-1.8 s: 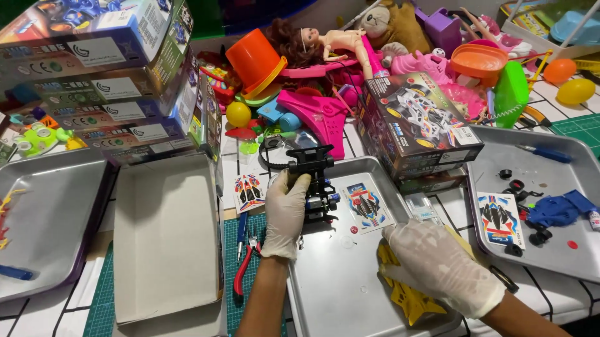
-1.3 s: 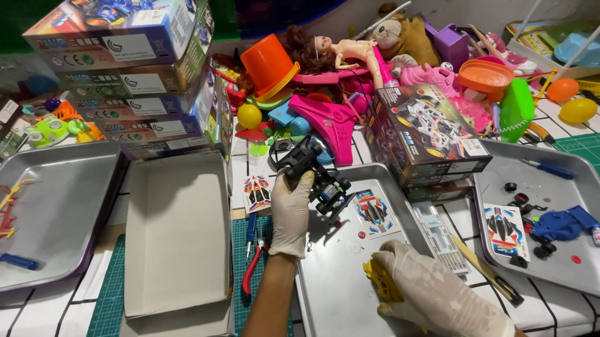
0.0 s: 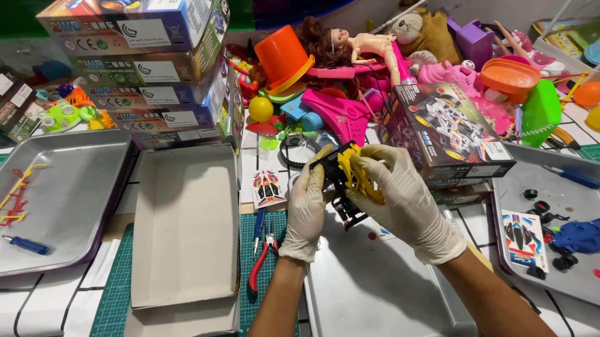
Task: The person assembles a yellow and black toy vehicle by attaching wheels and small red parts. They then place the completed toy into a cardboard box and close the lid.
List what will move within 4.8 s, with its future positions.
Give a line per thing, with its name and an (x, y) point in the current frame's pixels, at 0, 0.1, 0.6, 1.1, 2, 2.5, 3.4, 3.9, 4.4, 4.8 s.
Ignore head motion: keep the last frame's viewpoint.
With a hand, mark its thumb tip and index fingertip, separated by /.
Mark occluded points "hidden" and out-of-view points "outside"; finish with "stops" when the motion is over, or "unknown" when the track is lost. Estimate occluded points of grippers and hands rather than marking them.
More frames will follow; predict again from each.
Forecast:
black toy car chassis: (339, 185) (337, 190) (339, 188) (339, 180) (332, 178) (279, 169) (294, 169) (295, 170) (315, 175) (319, 175)
yellow toy car body shell: (359, 174) (357, 180) (351, 183) (352, 179) (335, 168) (283, 164) (297, 164) (294, 165) (319, 168) (324, 170)
small black body clip: (319, 245) (319, 245) (319, 245) (319, 245) (319, 245) (319, 245) (318, 236) (340, 207) (352, 182) (359, 183)
left hand: (319, 163)/(329, 144) (318, 164)/(327, 146) (326, 161)/(335, 145) (357, 177)/(342, 146) (345, 165)/(323, 156) (301, 160)/(276, 153) (310, 161)/(292, 157) (299, 160)/(286, 154) (331, 168)/(314, 159) (342, 168)/(322, 156)
right hand: (352, 192)/(356, 159) (348, 194)/(352, 162) (346, 201)/(347, 170) (344, 201)/(350, 165) (350, 179)/(352, 155) (368, 205)/(363, 196) (330, 241)/(318, 237) (352, 203)/(342, 202) (360, 184)/(358, 185) (358, 182)/(358, 188)

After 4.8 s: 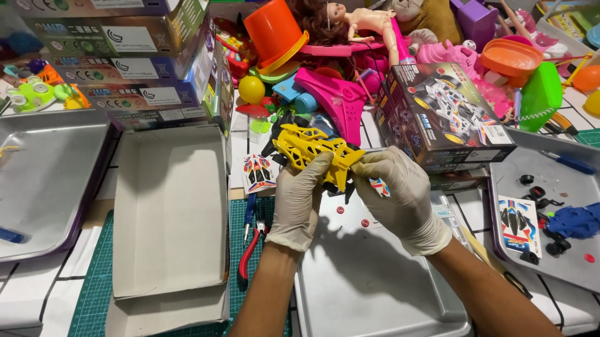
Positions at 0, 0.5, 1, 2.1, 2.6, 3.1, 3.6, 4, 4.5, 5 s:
left hand: (335, 151)/(315, 138) (334, 150)/(314, 138) (337, 149)/(312, 136) (330, 155)/(318, 157) (338, 141)/(321, 146) (334, 147)/(314, 150) (337, 141)/(315, 145) (338, 143)/(317, 145) (317, 149)/(302, 141) (336, 138)/(332, 127)
right hand: (352, 166)/(353, 172) (352, 167)/(351, 170) (354, 164)/(357, 173) (353, 166)/(354, 168) (353, 161)/(357, 163) (351, 165)/(360, 161) (348, 165)/(357, 163) (350, 165)/(358, 161) (356, 157)/(368, 139) (351, 156)/(348, 145)

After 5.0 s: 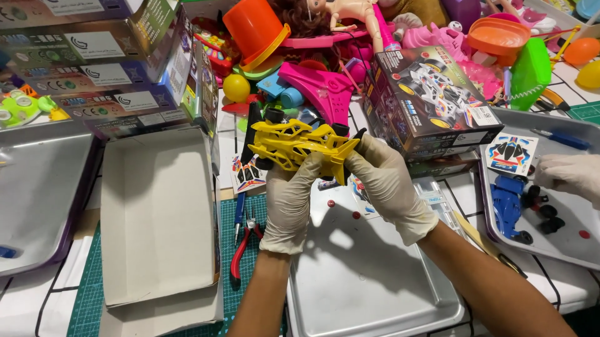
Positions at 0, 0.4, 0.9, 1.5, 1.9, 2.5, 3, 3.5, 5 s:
black toy car chassis: (300, 150) (288, 150) (291, 150) (295, 150) (299, 150) (309, 142) (319, 139) (322, 138) (315, 143)
yellow toy car body shell: (302, 147) (288, 147) (293, 147) (296, 146) (302, 147) (313, 138) (321, 146) (325, 143) (318, 142)
left hand: (310, 132)/(308, 121) (295, 149)/(269, 136) (310, 137)/(296, 133) (308, 141)/(297, 131) (323, 143)/(306, 128) (299, 137)/(300, 123) (303, 144)/(281, 127) (304, 140)/(289, 127) (289, 141)/(282, 130)
right hand: (332, 149)/(329, 137) (328, 162)/(348, 135) (338, 153)/(343, 152) (339, 154)/(346, 145) (340, 149)/(334, 140) (343, 139)/(342, 124) (366, 135)/(373, 111) (365, 131)/(370, 126) (355, 136)/(357, 129)

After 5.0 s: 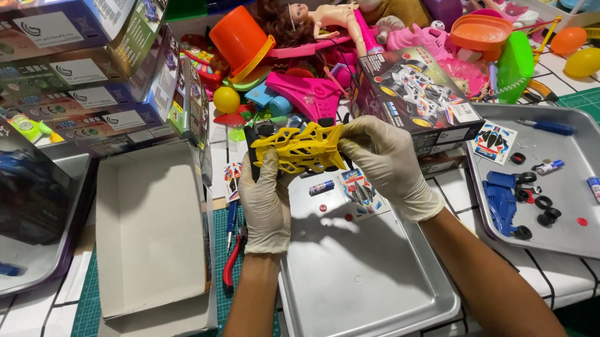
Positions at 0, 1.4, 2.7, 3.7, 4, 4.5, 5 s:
black toy car chassis: (297, 150) (291, 151) (283, 155) (315, 172) (318, 173) (264, 164) (272, 164)
yellow toy car body shell: (300, 149) (293, 151) (287, 149) (316, 177) (320, 177) (269, 159) (276, 160)
blue and white AA battery: (322, 187) (322, 187) (322, 187) (322, 187) (322, 187) (322, 187) (331, 177)
left hand: (271, 149)/(265, 140) (263, 150)/(260, 139) (275, 149)/(263, 139) (312, 170)/(293, 137) (315, 170)/(292, 135) (265, 152)/(238, 139) (278, 153)/(250, 139)
right hand: (335, 141)/(337, 134) (331, 149)/(334, 139) (323, 157)/(331, 138) (318, 159)/(320, 124) (320, 157)/(322, 122) (327, 164)/(319, 148) (340, 181)/(340, 173)

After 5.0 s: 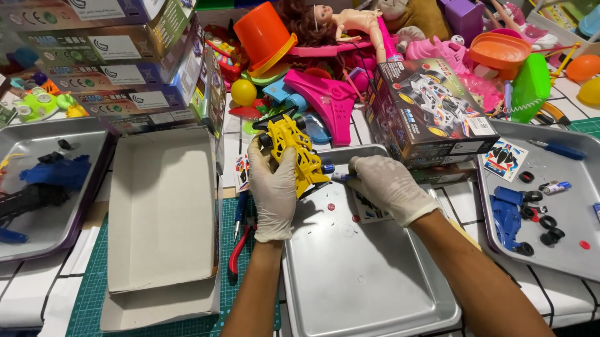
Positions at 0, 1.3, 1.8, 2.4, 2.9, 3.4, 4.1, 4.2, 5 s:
black toy car chassis: (291, 157) (291, 158) (293, 159) (293, 160) (280, 158) (271, 154) (324, 185) (327, 189) (329, 196)
yellow toy car body shell: (295, 154) (296, 155) (297, 155) (297, 157) (285, 154) (276, 151) (329, 182) (332, 187) (333, 193)
blue and white AA battery: (343, 177) (344, 165) stops
small red roller: (355, 218) (355, 218) (355, 218) (355, 218) (355, 218) (355, 218) (355, 218) (355, 218) (368, 250)
left hand: (299, 146)/(271, 131) (301, 147)/(274, 129) (301, 147)/(275, 129) (298, 149)/(269, 131) (283, 147)/(251, 132) (272, 142)/(245, 131) (332, 172)/(315, 149) (330, 177)/(315, 154) (329, 180)/(316, 161)
right hand: (352, 182)/(352, 174) (362, 171)/(342, 173) (352, 177)/(336, 180) (347, 201)/(330, 207) (350, 229)/(337, 226) (371, 236)/(352, 234) (371, 209)/(353, 198) (371, 210)/(353, 198) (383, 241)/(362, 241)

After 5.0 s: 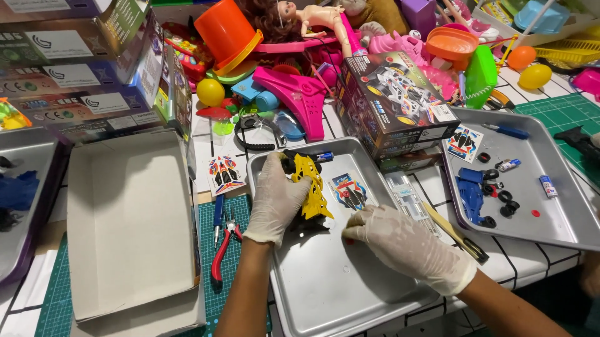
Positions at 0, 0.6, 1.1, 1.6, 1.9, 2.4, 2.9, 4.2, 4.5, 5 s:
black toy car chassis: (307, 192) (307, 203) (310, 207) (307, 192) (306, 196) (312, 197) (313, 198) (317, 194) (298, 186) (298, 189)
yellow toy car body shell: (311, 188) (310, 197) (314, 202) (309, 188) (307, 193) (314, 196) (314, 197) (318, 195) (300, 182) (301, 185)
small red roller: (350, 241) (359, 254) stops
small red roller: hidden (342, 194) (343, 183) (344, 171) (344, 162) (341, 160) (342, 161) (344, 154) hidden hidden
left hand: (306, 176)/(292, 157) (304, 188)/(286, 144) (307, 189)/(295, 152) (304, 183)/(274, 143) (305, 172)/(287, 147) (319, 166)/(311, 147) (321, 166)/(312, 145) (323, 166)/(311, 141) (289, 152)/(275, 141) (278, 155)/(275, 148)
right hand: (363, 231)/(343, 233) (355, 198)/(346, 190) (350, 193)/(348, 191) (335, 157)/(329, 151) (344, 162)/(340, 152) (340, 160)/(337, 154) (339, 161)/(338, 153) (341, 158)/(340, 139) (347, 160)/(347, 152) (359, 238)/(354, 235)

